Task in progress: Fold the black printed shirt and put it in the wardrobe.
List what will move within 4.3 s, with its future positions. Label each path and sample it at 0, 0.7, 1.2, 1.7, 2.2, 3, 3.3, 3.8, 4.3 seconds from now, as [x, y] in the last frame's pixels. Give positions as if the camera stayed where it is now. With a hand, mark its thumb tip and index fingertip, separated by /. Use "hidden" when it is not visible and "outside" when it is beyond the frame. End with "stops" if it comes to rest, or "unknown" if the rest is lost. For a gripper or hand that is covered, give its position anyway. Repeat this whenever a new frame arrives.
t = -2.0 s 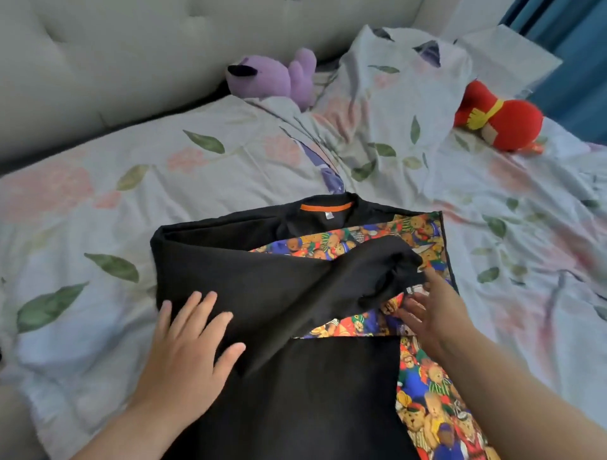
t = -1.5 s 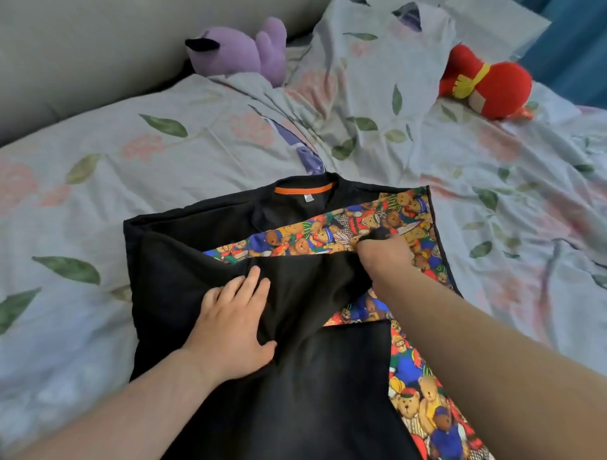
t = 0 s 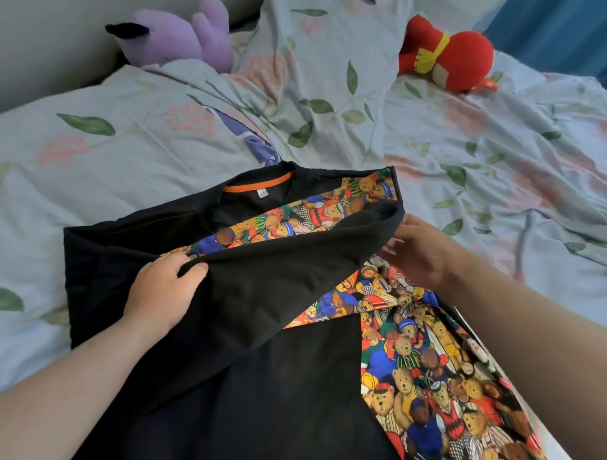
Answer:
black shirt with teddy bear print: [285, 346] [270, 343] [265, 344] [262, 355] [284, 439] outside [281, 373] [249, 293] [258, 306]
left hand: [202, 259]/[201, 271] [239, 288]/[219, 247] [216, 306]/[198, 266] [217, 298]/[194, 258] outside outside [11, 430]/[4, 430] [45, 236]/[58, 259] [83, 242]/[82, 241]
right hand: [373, 232]/[376, 222] [378, 230]/[394, 214] [357, 247]/[377, 219] [399, 303]/[411, 271] outside [570, 443]/[560, 433] [464, 260]/[466, 256] [398, 162]/[399, 183] [407, 194]/[406, 193]

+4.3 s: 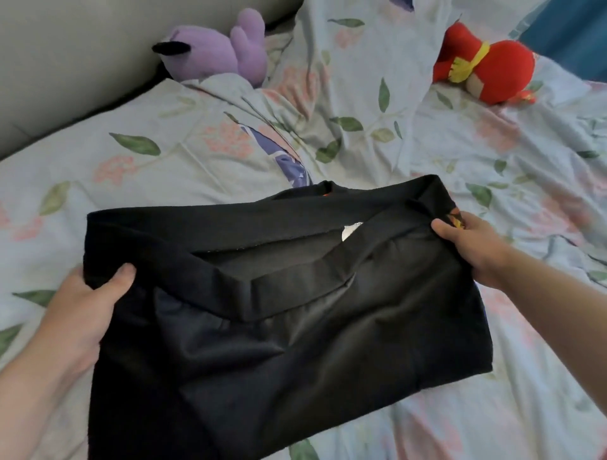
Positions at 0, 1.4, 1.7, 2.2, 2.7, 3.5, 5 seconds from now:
black shirt with teddy bear print: [285, 322] outside outside outside outside outside outside
left hand: [135, 259]/[134, 257] [287, 295]/[277, 301] [281, 324]/[264, 288] [229, 291]/[215, 301] [274, 313]/[253, 284] [352, 422]/[340, 360] outside
right hand: [430, 220]/[429, 219] [529, 405]/[535, 414] [554, 425]/[572, 411] [568, 446]/[566, 449] [573, 447]/[584, 456] outside outside

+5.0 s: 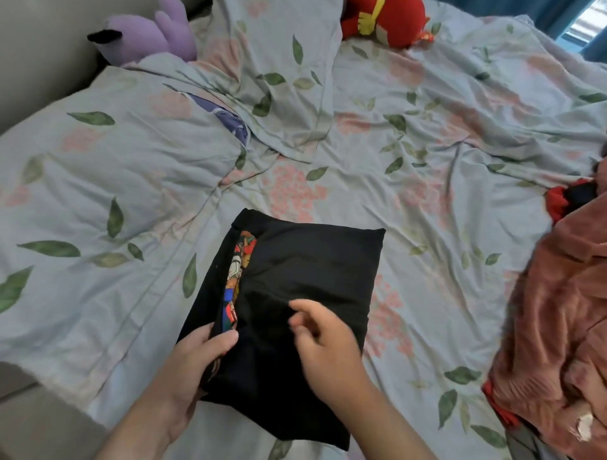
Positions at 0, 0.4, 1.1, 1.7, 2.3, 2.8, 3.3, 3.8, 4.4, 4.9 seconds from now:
black shirt with teddy bear print: [289, 318] [279, 307] [271, 311] [278, 308] [270, 301] [267, 305] [271, 310] [263, 309] [272, 307] [287, 433]
left hand: [242, 330]/[250, 335] [233, 313]/[237, 290] [241, 258]/[234, 258] [275, 325]/[266, 260] [326, 342]/[277, 284] [311, 339]/[277, 290] [248, 291]/[221, 257] [340, 352]/[285, 302] [205, 333]/[197, 339] outside
right hand: [301, 329]/[286, 307] [277, 374]/[297, 314] [274, 359]/[291, 316] [285, 325]/[312, 277] [333, 249]/[341, 249] [344, 233]/[355, 236] [347, 257]/[354, 257] [370, 242]/[376, 223] [318, 344]/[322, 348] outside

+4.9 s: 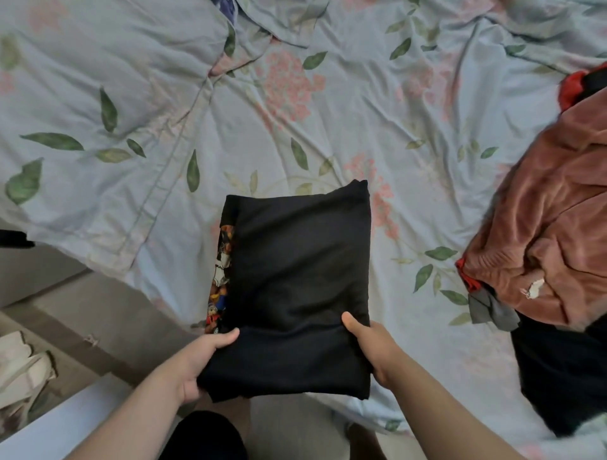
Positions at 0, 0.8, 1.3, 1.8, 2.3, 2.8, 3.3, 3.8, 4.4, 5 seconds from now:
black shirt with teddy bear print: [289, 294] [292, 277] [292, 255] [308, 256] [310, 253] [308, 257] stops
left hand: [248, 336]/[251, 352] [233, 308]/[244, 313] [215, 255]/[236, 221] [267, 248]/[254, 228] [252, 231]/[235, 217] [276, 212]/[258, 176] [290, 227]/[262, 197] [296, 250]/[281, 218] [292, 259]/[281, 224] [292, 256]/[280, 223]
right hand: [340, 314]/[338, 326] [362, 331]/[347, 291] [351, 288]/[343, 266] [377, 236]/[374, 249] [387, 220]/[379, 240] [366, 217]/[360, 218] [378, 192]/[375, 216] [331, 248]/[348, 216] [329, 254]/[344, 223] [328, 254]/[342, 222]

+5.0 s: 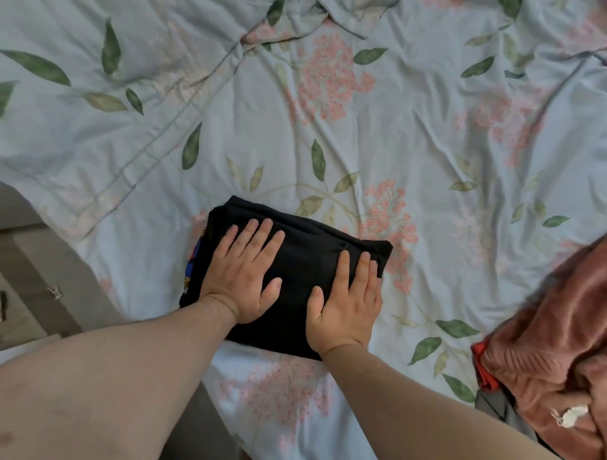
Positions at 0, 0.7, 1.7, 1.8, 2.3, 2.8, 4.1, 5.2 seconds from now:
black shirt with teddy bear print: [289, 280] [280, 289] outside hidden hidden hidden hidden hidden
left hand: [274, 276]/[273, 233] [217, 303]/[206, 283] unknown
right hand: [318, 287]/[346, 253] [313, 246]/[354, 215] unknown

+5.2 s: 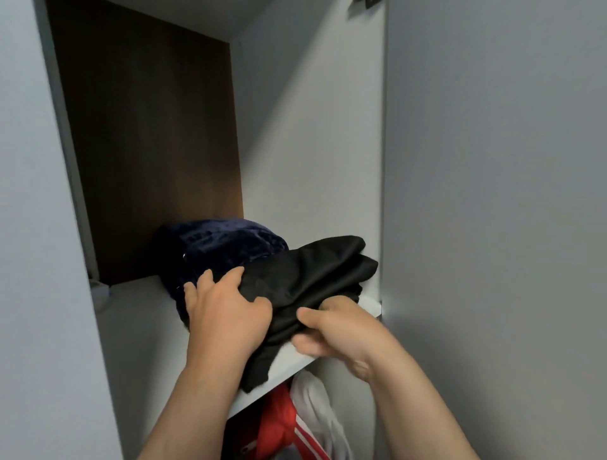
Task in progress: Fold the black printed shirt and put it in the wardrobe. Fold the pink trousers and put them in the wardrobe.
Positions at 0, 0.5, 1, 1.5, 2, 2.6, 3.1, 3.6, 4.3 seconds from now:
black shirt with teddy bear print: [285, 289] [278, 298] [273, 297] [273, 298] [273, 298] hidden hidden hidden hidden
left hand: [256, 300]/[236, 265] [277, 304]/[266, 288] [295, 335]/[260, 308] [297, 344]/[308, 331] outside unknown
right hand: [299, 316]/[300, 326] [301, 270]/[306, 253] [297, 271]/[306, 255] [357, 369]/[351, 351] outside unknown

